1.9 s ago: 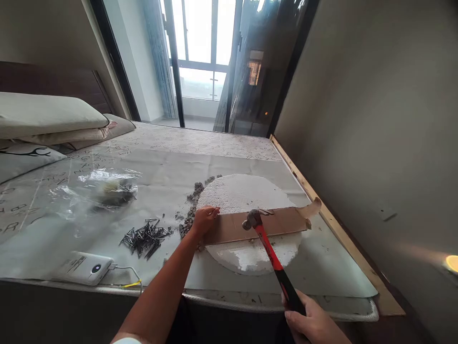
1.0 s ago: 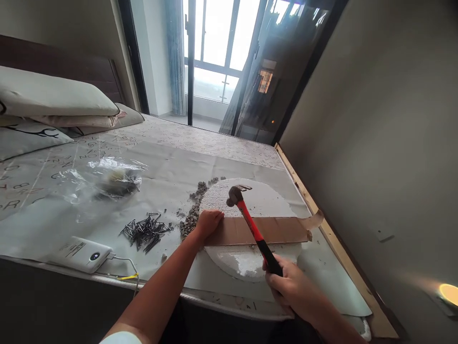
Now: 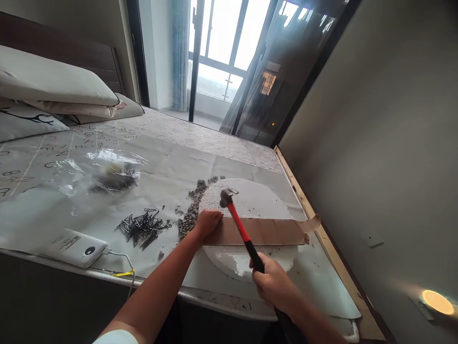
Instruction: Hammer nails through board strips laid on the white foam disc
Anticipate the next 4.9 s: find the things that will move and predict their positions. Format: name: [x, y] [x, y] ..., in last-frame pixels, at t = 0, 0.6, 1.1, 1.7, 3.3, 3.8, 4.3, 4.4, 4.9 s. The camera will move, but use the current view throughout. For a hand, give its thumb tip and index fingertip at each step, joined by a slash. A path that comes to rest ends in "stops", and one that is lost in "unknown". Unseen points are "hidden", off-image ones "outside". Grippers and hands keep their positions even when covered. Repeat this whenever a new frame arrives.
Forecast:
claw hammer with red and black handle: [246, 239] [250, 233] [250, 252] [257, 295] hidden hidden [272, 257] [270, 255] [256, 234]
left hand: [223, 214]/[220, 222] [211, 212]/[217, 200] [191, 207]/[195, 201] [183, 254]/[183, 254] [227, 210]/[227, 215] [227, 211]/[228, 215] [227, 212]/[227, 216] stops
right hand: [254, 276]/[255, 268] [254, 274]/[254, 268] [252, 304]/[256, 297] outside unknown

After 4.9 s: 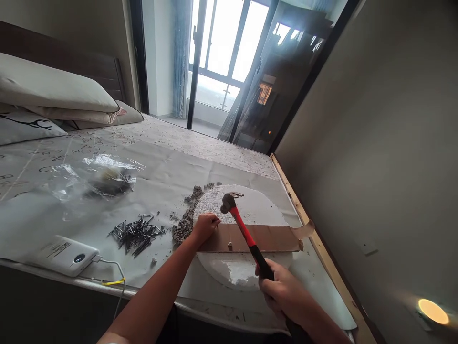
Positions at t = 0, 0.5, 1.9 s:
claw hammer with red and black handle: [250, 241] [251, 231] [253, 276]
left hand: [220, 221]/[220, 225] [220, 222]/[220, 227] [183, 227]/[185, 224]
right hand: [262, 286]/[260, 276] [255, 276]/[254, 267] [256, 342]/[259, 333]

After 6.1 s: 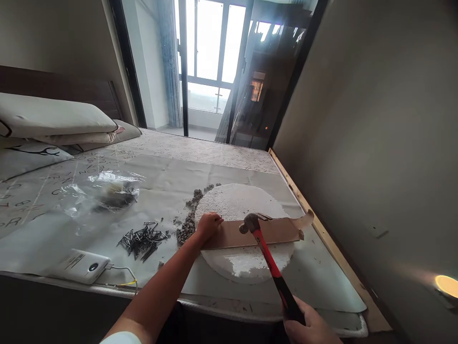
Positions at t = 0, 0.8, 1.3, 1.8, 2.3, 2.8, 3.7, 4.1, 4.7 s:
claw hammer with red and black handle: hidden [247, 232] [242, 237] [243, 238] [244, 232] [241, 238] [244, 271] [281, 285] [283, 274]
left hand: [223, 220]/[222, 224] [222, 223]/[222, 227] [222, 223]/[221, 228] [221, 223]/[221, 227] [219, 224]/[220, 224] [209, 215]/[210, 211] [184, 264]/[187, 265] [183, 261]/[187, 260] [223, 219]/[222, 221]

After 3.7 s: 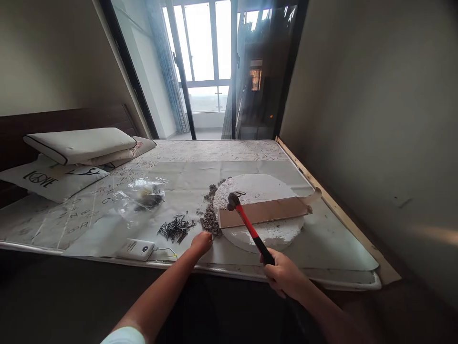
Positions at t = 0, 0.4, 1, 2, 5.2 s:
claw hammer with red and black handle: [253, 232] [281, 237] [285, 232] [268, 216] hidden
left hand: [209, 242]/[211, 243] [208, 239]/[211, 239] [235, 201]/[235, 204] [238, 203]/[239, 206] [236, 210]/[238, 212]
right hand: [265, 271]/[262, 261] [292, 284]/[292, 276] [294, 270]/[293, 265] [278, 247]/[278, 245] unknown

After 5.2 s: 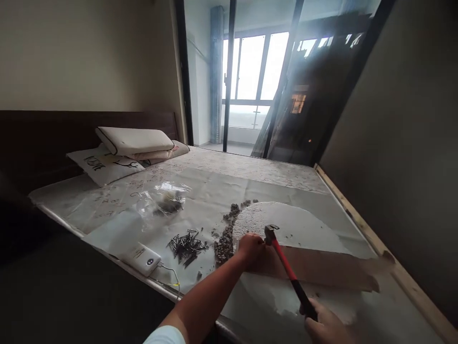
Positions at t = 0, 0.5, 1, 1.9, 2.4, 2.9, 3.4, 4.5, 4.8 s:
claw hammer with red and black handle: hidden [295, 258] [299, 256] [290, 262] [285, 266] [289, 265] [303, 279] outside [402, 334]
left hand: [263, 245]/[264, 246] [264, 239]/[265, 243] [264, 238]/[265, 241] [255, 229]/[258, 231] [252, 227]/[255, 230] [253, 228]/[255, 232] [246, 223]/[248, 223] [239, 248]/[241, 242] [241, 247]/[242, 239]

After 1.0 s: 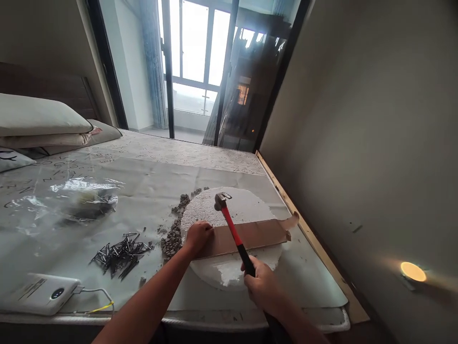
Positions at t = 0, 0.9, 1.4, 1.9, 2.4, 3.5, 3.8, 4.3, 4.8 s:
claw hammer with red and black handle: [238, 241] [232, 248] [228, 253] [232, 251] [241, 260] [306, 277] [303, 270] [297, 258] [297, 258]
left hand: [212, 230]/[213, 233] [203, 224]/[206, 225] [199, 223]/[202, 225] [200, 223]/[202, 227] [190, 221]/[193, 221] [185, 249]/[188, 241] [188, 246]/[189, 238] [191, 244]/[191, 232] [191, 245]/[191, 230]
right hand: [245, 283]/[242, 275] [244, 285]/[241, 279] [242, 291]/[239, 281] [242, 292]/[240, 285] [255, 316]/[253, 306] [318, 307]/[312, 305] unknown

